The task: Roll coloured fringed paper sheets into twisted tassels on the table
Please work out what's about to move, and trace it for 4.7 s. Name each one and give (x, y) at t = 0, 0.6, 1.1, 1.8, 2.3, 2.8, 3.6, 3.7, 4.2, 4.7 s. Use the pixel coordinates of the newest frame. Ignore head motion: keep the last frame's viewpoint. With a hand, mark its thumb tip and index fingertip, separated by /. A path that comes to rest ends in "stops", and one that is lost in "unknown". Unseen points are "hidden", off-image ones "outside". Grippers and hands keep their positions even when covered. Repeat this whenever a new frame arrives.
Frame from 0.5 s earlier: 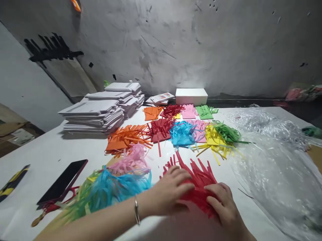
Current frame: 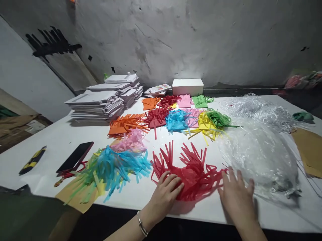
stack of red fringed paper sheets: (187, 179) (179, 183) (178, 177) (177, 178) (182, 176) (182, 172) (181, 180) stops
red fringed paper tassel: hidden hidden hidden hidden hidden hidden (189, 178) (188, 177) (184, 176) (182, 176)
left hand: (178, 188)/(184, 185) (167, 189)/(176, 184) (173, 168)/(178, 155) (148, 170)/(162, 162) (182, 196)/(185, 187) (181, 194)/(185, 191) (179, 175)/(178, 181) (180, 171)/(178, 176) (176, 169)/(177, 172) (164, 167)/(169, 164)
right hand: (222, 184)/(219, 173) (192, 194)/(186, 179) (199, 180)/(191, 172) (196, 189)/(188, 179) (196, 189)/(201, 174) (199, 192)/(192, 186) (199, 178)/(196, 180) (198, 174)/(197, 179) (192, 183)/(187, 181) (192, 183)/(187, 182)

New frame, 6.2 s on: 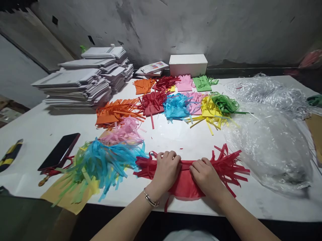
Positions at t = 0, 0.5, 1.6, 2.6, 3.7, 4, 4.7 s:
red fringed paper tassel: (186, 167) (188, 170) (184, 167) (190, 165) (228, 215) outside outside
left hand: (180, 163)/(180, 164) (181, 174)/(182, 176) (181, 170)/(182, 174) (185, 171)/(185, 175) (190, 183)/(191, 169) (220, 218)/(225, 222) outside
right hand: (194, 168)/(192, 174) (199, 173)/(194, 174) (189, 170)/(189, 174) (199, 167)/(194, 170) unknown

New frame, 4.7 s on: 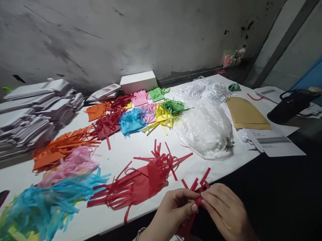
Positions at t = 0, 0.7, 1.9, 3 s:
red fringed paper tassel: (195, 204) (196, 180) (211, 179) (215, 164)
left hand: (201, 208)/(199, 203) (196, 171)/(199, 174) (213, 145)/(213, 147) (212, 149)/(210, 148)
right hand: (207, 198)/(199, 199) (202, 177)/(196, 172) (217, 167)/(212, 168) (214, 150)/(211, 156)

